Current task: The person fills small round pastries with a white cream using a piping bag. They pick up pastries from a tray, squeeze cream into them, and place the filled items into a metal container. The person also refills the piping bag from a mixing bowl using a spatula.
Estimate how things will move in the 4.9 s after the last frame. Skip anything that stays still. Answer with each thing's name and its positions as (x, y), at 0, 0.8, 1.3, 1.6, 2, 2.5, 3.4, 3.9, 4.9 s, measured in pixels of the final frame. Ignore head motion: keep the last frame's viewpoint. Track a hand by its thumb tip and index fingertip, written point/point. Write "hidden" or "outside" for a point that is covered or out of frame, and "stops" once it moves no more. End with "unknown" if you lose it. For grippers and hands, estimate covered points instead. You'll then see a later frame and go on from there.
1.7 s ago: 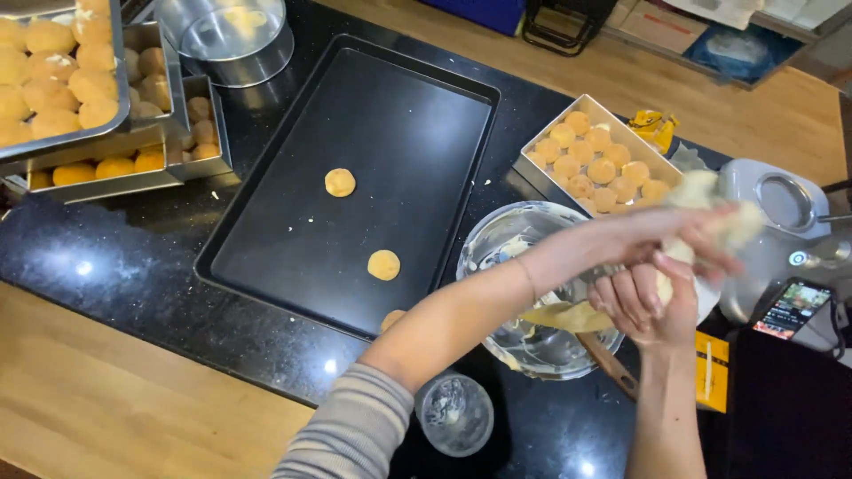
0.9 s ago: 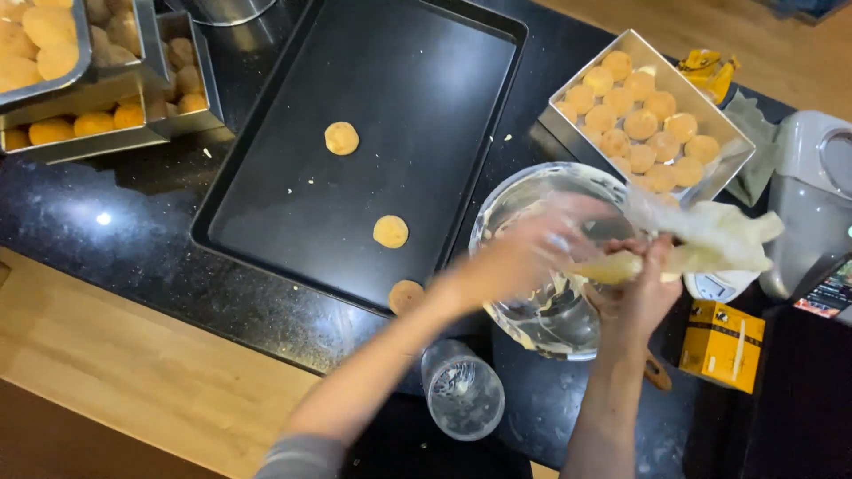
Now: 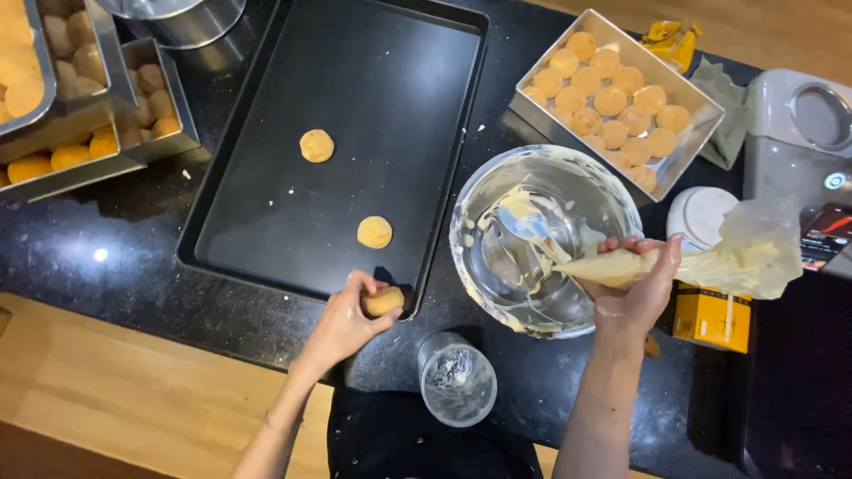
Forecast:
clear plastic piping bag with cream: (706, 261) (678, 289) (632, 270) (618, 255) (613, 247) (651, 252) (603, 203) (642, 218) (644, 186)
small round golden pastry: (383, 302) (517, 245) (509, 237) (510, 236) (507, 238) (517, 245) (508, 235) (516, 231) (503, 240)
left hand: (402, 316)/(377, 290) (475, 226)/(513, 212) (469, 227)/(505, 214) (471, 224)/(504, 215) (468, 227)/(500, 215) (493, 229)/(503, 217) (476, 221)/(493, 202) (515, 226)/(498, 198) (470, 232)/(491, 205)
right hand: (685, 239)/(643, 255) (663, 250)/(600, 256) (581, 247)/(561, 236) (558, 230)/(556, 231) (566, 220)/(567, 228) (654, 231)/(599, 193) (578, 201)/(564, 224) (663, 186)/(620, 146) (614, 195)/(556, 247)

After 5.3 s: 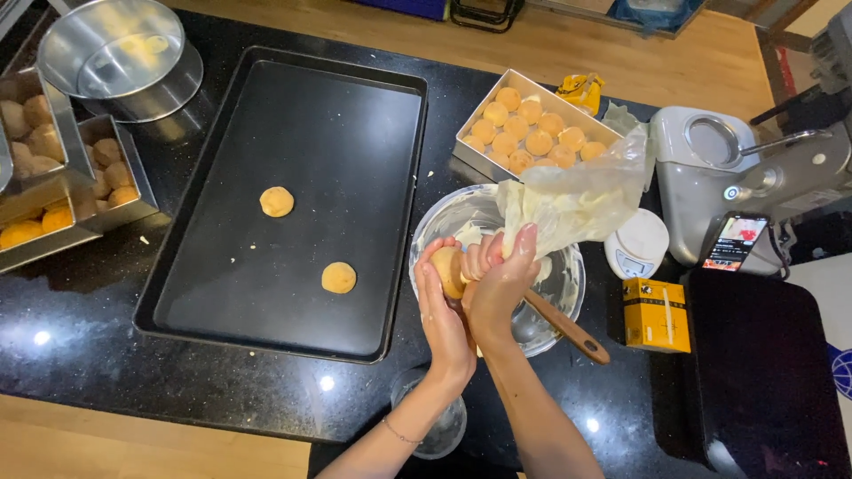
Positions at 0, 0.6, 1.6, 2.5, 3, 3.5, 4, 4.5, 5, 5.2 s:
clear plastic piping bag with cream: (559, 206) (586, 215) (665, 280) hidden hidden hidden (447, 156) (423, 283) (441, 422) (456, 411)
small round golden pastry: (449, 270) (474, 258) (437, 241) (56, 89) hidden hidden hidden hidden hidden hidden
left hand: (422, 267)/(439, 240) (494, 288)/(460, 226) (449, 264)/(438, 226) outside/(33, 69) outside outside (499, 108)/(538, 216) (498, 290)/(494, 275) (439, 410)/(470, 373) (391, 362)/(423, 353)
right hand: (535, 221)/(501, 269) (553, 203)/(534, 236) (617, 260)/(587, 277) unknown

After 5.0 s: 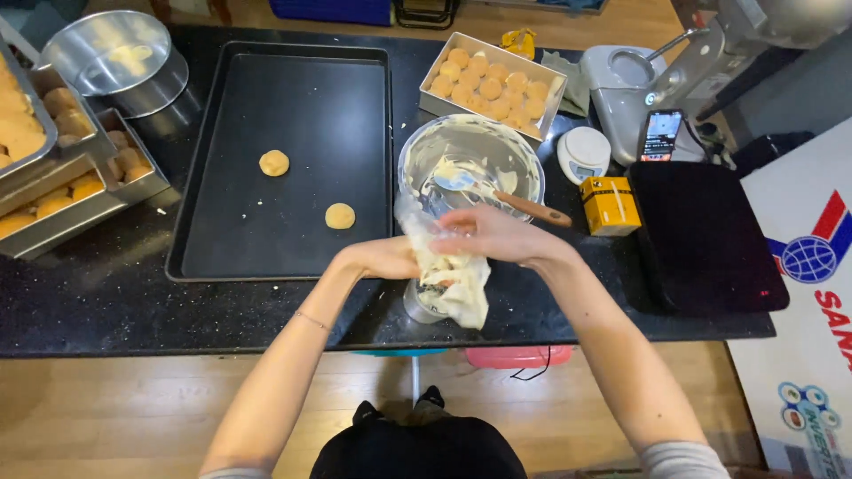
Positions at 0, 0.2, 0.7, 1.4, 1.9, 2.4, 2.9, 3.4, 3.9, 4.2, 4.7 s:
clear plastic piping bag with cream: (446, 263) (454, 232) (458, 286) (436, 305) (427, 303) stops
steel mixing bowl: (471, 173) (471, 173) (471, 173) (471, 173) (474, 181) (399, 102) (394, 167) (354, 140) (297, 143) (315, 119) (303, 66)
blue spatula with wooden handle: (501, 197) (501, 197) (501, 197) (501, 197) (503, 179) (528, 109) (339, 150) (446, 187) (540, 101) (473, 177) (429, 227)
left hand: (444, 287)/(465, 256) (398, 239)/(422, 238) (389, 261)/(397, 261) (376, 262)/(398, 284) (417, 136)/(416, 163) (298, 114)/(296, 96) (240, 62)/(274, 130) (224, 42)/(287, 66) (149, 12)/(223, 62) (136, 14)/(203, 62) (165, 69)/(214, 136)
right hand: (435, 246)/(432, 237) (460, 211)/(471, 218) (507, 286)/(495, 302) (512, 318)/(478, 342) (548, 193)/(550, 182) (593, 138)/(596, 116) (384, 149)/(289, 136) (604, 184)/(538, 154) (732, 157)/(695, 72) (604, 209)/(583, 172) (555, 292)/(512, 255)

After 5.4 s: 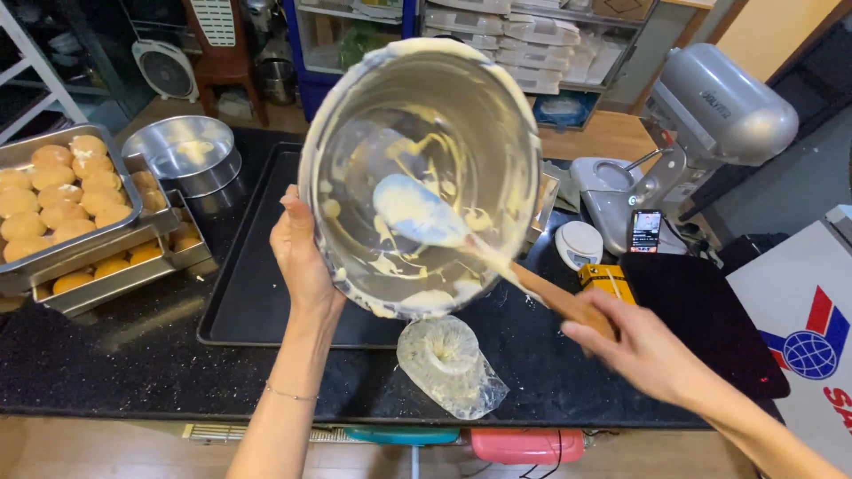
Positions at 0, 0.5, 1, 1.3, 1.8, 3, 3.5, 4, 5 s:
steel mixing bowl: (419, 178) (449, 233) (446, 213) (464, 203) (457, 202) (444, 161) (417, 147) (365, 152) (413, 171)
blue spatula with wooden handle: (493, 259) (527, 152) (535, 113) (483, 227) (529, 189) (591, 180) (525, 201) (534, 293) (530, 219)
left hand: (289, 202)/(328, 209) (325, 198)/(370, 222) (330, 179)/(369, 202) (371, 176)/(383, 210) (362, 183)/(360, 219) (367, 117)/(328, 166) (314, 132)/(334, 134) (276, 158)/(299, 166) (354, 189)/(355, 224)
right hand: (567, 332)/(567, 328) (647, 141)/(637, 153) (677, 127)/(590, 70) (558, 224)/(542, 226) (656, 175)/(599, 156) (686, 230)/(675, 197) (605, 270)/(607, 239) (669, 362)/(625, 318) (642, 282)/(646, 260)

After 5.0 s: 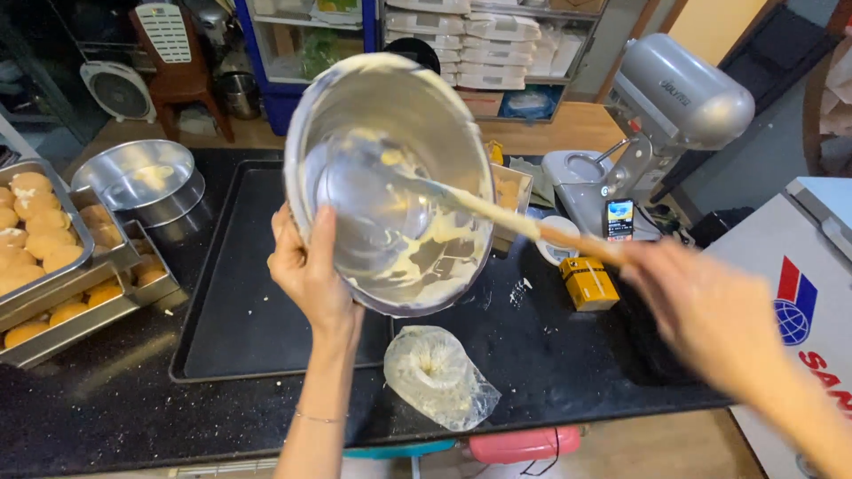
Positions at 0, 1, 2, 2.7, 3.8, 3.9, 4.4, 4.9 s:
steel mixing bowl: (389, 185) (460, 229) (474, 230) (478, 243) (390, 222) (393, 233) (404, 254) (398, 261)
blue spatula with wooden handle: (513, 222) (500, 347) (569, 351) (506, 339) (598, 386) (571, 358) (508, 275) (492, 263)
left hand: (329, 210)/(333, 247) (383, 246)/(359, 276) (399, 266)/(391, 299) (402, 270)/(382, 299) (315, 253)/(306, 260) (329, 281)/(323, 285) (373, 335)/(369, 379) (371, 310)/(359, 353)
right hand: (629, 277)/(631, 255) (572, 373)/(546, 360) (625, 435)/(621, 399) (571, 356)/(548, 342) (617, 476)/(624, 451) (570, 456)/(574, 430) (501, 352)/(492, 326) (506, 365)/(498, 328)

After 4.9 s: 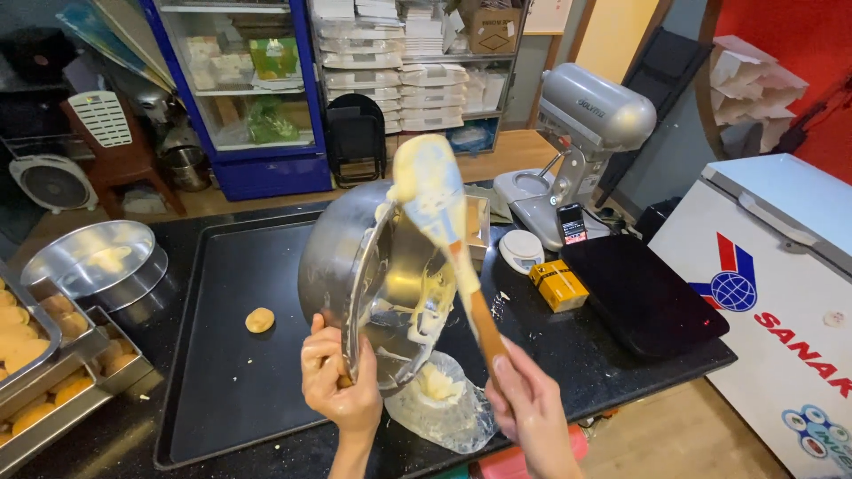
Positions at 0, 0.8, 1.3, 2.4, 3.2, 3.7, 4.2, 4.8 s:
steel mixing bowl: (379, 286) (303, 249) (362, 230) (439, 201) (371, 215) (335, 244) (398, 262) (376, 257)
blue spatula with wooden handle: (466, 273) (487, 438) hidden (530, 288) (500, 385) (493, 460) (573, 340) (585, 233)
left hand: (362, 337)/(357, 381) (249, 297)/(241, 293) (290, 248)/(278, 230) (390, 210)/(367, 241) (299, 220)/(305, 259) (243, 261)/(266, 245) (358, 306)/(337, 326) (338, 316)/(327, 343)
right hand: (497, 363)/(483, 333) outside unknown

